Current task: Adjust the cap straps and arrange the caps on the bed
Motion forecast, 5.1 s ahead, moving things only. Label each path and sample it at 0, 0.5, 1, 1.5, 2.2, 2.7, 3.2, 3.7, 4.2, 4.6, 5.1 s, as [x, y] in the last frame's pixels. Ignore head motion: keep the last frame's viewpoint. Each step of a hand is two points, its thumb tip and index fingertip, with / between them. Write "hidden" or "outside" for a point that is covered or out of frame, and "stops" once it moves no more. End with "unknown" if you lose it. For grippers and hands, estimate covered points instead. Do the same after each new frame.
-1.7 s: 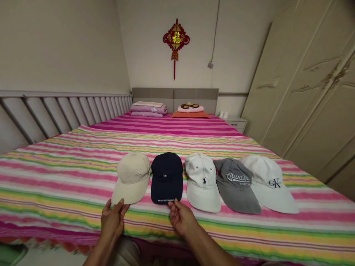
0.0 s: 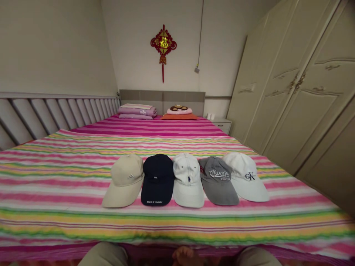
beige baseball cap: [125, 180] [125, 180] [125, 180] [125, 180] [125, 180] [123, 182] [134, 195] [179, 245] outside outside outside

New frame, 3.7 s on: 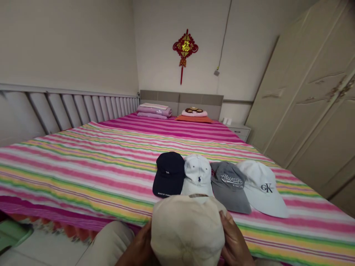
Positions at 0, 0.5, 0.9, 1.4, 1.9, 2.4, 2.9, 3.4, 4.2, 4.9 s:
beige baseball cap: [187, 231] [194, 256] [201, 265] outside [197, 265] [204, 245] [140, 203] [134, 178] [138, 178] [138, 178]
navy baseball cap: [169, 174] [169, 174] [169, 174] [169, 174] [169, 174] [169, 174] [169, 174] [169, 174] [178, 161] [181, 212]
left hand: [156, 222]/[163, 224] [179, 221]/[180, 215] [189, 226]/[191, 224] [196, 230]/[195, 232] [182, 218]/[183, 221] [171, 244]/[176, 242] [109, 209]/[108, 199] [118, 183]/[120, 180] [118, 182]/[117, 181] [158, 180]/[166, 187]
right hand: [217, 210]/[210, 203] [227, 226]/[208, 219] [212, 221]/[216, 236] [209, 229]/[214, 240] [224, 204]/[224, 216] [220, 210]/[215, 203] [211, 209]/[211, 210] [188, 211]/[185, 213] [189, 192]/[189, 188] unknown

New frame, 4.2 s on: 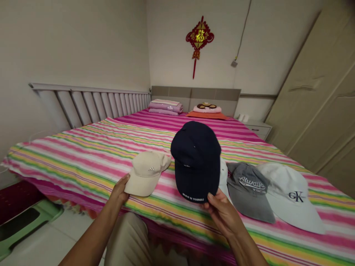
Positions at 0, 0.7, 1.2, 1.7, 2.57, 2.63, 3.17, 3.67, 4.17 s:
navy baseball cap: [196, 160] [197, 213] [207, 261] outside outside outside [207, 249] [194, 223] [154, 158]
left hand: [132, 176]/[132, 175] [172, 178]/[181, 185] [198, 229]/[203, 209] [201, 225]/[206, 218] [193, 214]/[190, 216] [191, 211]/[189, 214] [172, 222]/[178, 226] [159, 227]/[163, 210] [138, 170]/[140, 164]

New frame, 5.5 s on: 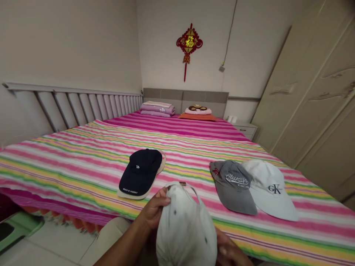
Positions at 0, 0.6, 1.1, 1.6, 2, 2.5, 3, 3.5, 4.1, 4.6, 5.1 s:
white cap with polo logo: [186, 228] [192, 245] [190, 252] [187, 255] [188, 253] [187, 255] [184, 249] [145, 143] [139, 163] [137, 167] [136, 168]
left hand: [171, 203]/[176, 189] [179, 219]/[191, 213] [193, 217]/[194, 207] [194, 215]/[190, 215] [181, 200]/[179, 206] [177, 202]/[180, 208] [159, 247]/[159, 254] [129, 140]/[134, 138] [136, 156]/[136, 155] [133, 156]/[134, 158] [128, 154]/[129, 158]

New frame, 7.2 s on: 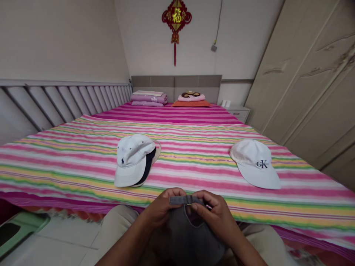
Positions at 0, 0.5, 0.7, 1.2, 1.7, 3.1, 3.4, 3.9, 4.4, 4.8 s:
gray cap with Always lettering: [191, 233] [181, 236] [180, 237] [181, 241] [182, 242] [184, 241] [184, 239] [188, 233] [183, 232] [187, 221]
left hand: [184, 204]/[186, 202] [187, 206]/[183, 207] [187, 208]/[181, 208] [188, 205]/[185, 212] [186, 208]/[182, 212] [186, 205]/[182, 210] [187, 208]/[182, 211] [177, 200]/[175, 201] [171, 189]/[170, 191] [168, 219]/[173, 212]
right hand: [192, 203]/[191, 203] [192, 207]/[185, 201] [193, 208]/[185, 202] [194, 205]/[189, 209] [190, 210]/[182, 205] [192, 202]/[188, 204] [196, 199]/[192, 201] [198, 196]/[200, 210] [188, 218]/[190, 215] [199, 202]/[191, 196]

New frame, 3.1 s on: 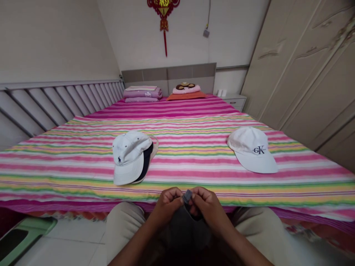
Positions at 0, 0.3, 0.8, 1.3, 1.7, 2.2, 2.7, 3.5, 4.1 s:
gray cap with Always lettering: [186, 231] [185, 228] [188, 222] [184, 223] [188, 211] [172, 195] [119, 122] [130, 153] [130, 153]
left hand: [185, 197]/[182, 202] [186, 200]/[182, 203] [176, 193]/[174, 194] [170, 183]/[169, 185] [169, 212]/[173, 205] [147, 187]/[150, 184] [97, 124]/[101, 120] [111, 159]/[107, 156] [146, 187]/[149, 176]
right hand: [191, 194]/[187, 196] [195, 190]/[191, 192] [196, 187]/[199, 200] [187, 209]/[189, 206] [196, 193]/[189, 188] [213, 171]/[212, 171] [205, 186]/[206, 185] [232, 173]/[233, 173] [262, 163]/[261, 163]

